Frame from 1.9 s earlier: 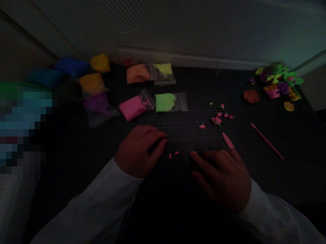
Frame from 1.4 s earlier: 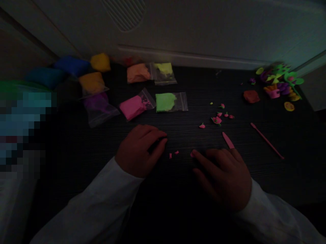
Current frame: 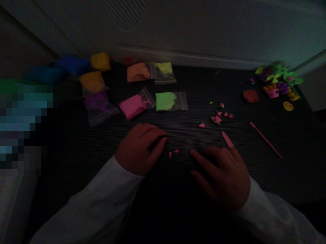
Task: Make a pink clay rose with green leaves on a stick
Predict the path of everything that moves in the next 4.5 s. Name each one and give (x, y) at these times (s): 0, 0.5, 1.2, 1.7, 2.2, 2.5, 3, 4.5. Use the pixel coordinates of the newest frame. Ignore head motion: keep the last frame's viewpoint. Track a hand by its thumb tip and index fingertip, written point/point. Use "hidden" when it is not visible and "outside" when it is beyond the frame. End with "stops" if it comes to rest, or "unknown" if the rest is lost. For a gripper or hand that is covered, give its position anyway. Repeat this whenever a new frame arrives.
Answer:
small pink clay piece: (176, 151) (176, 151) (176, 151) (176, 151) (180, 155) (182, 158) (186, 162) hidden
left hand: (163, 142)/(166, 135) (163, 141)/(166, 134) (158, 143)/(159, 138) (159, 138)/(161, 124) (176, 162)/(177, 125) (171, 155)/(174, 126) (178, 154)/(178, 148) (172, 131)/(171, 127)
right hand: (196, 174)/(193, 153) (197, 175)/(193, 153) (203, 169)/(197, 151) (210, 162)/(206, 146) (183, 163)/(171, 151) (187, 163)/(182, 153) (187, 170)/(188, 160) (185, 181)/(179, 162)

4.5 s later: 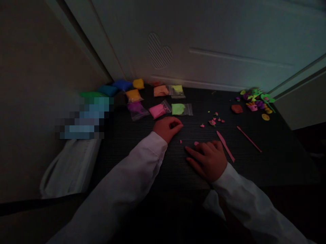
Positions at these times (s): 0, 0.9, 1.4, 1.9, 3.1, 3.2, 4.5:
small pink clay piece: hidden (189, 146) (189, 146) (189, 146) (189, 146) (189, 146) (195, 144)
left hand: (183, 126)/(181, 125) (183, 127)/(182, 126) (182, 127)/(182, 126) (182, 128)/(182, 126) (182, 127)/(182, 126) (182, 127)/(182, 126) (185, 132)/(187, 129)
right hand: (191, 160)/(187, 148) (192, 159)/(189, 147) (193, 158)/(190, 146) (192, 159)/(188, 148) (193, 157)/(188, 147) (193, 157)/(188, 147) (199, 147)/(197, 143)

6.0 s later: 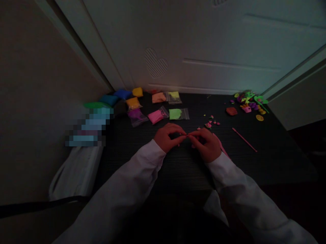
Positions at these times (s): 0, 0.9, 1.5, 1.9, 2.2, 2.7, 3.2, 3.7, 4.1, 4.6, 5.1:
small pink clay piece: (188, 136) (186, 148) stops
left hand: (185, 138)/(186, 135) (179, 129)/(179, 129) stops
right hand: (191, 138)/(189, 135) (191, 161)/(186, 148) (190, 160)/(186, 149) (190, 160)/(187, 148) (190, 160)/(187, 149) (190, 162)/(186, 150) (191, 160)/(187, 150) (191, 159)/(187, 150) (190, 159)/(187, 149) (190, 161)/(186, 150) (190, 161)/(186, 150)

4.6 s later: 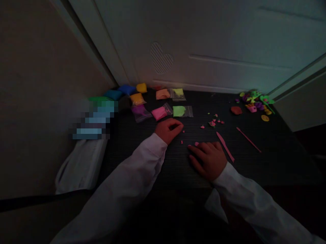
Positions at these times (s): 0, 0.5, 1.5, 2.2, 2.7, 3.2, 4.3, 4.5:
left hand: (183, 126)/(183, 127) (183, 126)/(183, 127) (183, 126)/(183, 127) (183, 126)/(183, 127) (183, 126)/(183, 127) (183, 126)/(183, 127) (184, 133)/(185, 129) (185, 133)/(185, 131)

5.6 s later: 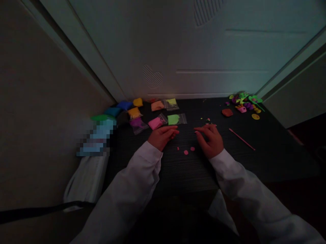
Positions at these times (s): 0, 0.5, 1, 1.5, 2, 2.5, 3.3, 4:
tiny pink clay bit: (177, 132) (172, 133) (175, 132) (184, 139) (185, 141) (190, 135) (190, 129) (183, 139)
left hand: (174, 131)/(177, 127) (173, 130)/(172, 131) (175, 133)/(173, 128) (180, 137)/(182, 128) (183, 142)/(184, 129) (172, 127)/(175, 125) (165, 124)/(170, 123) (167, 125)/(171, 124)
right hand: (199, 134)/(195, 129) (199, 135)/(195, 129) (199, 135)/(195, 129) (191, 142)/(187, 135) (188, 144)/(183, 139) (192, 139)/(190, 136) (192, 130)/(193, 131) (185, 141)/(182, 139)

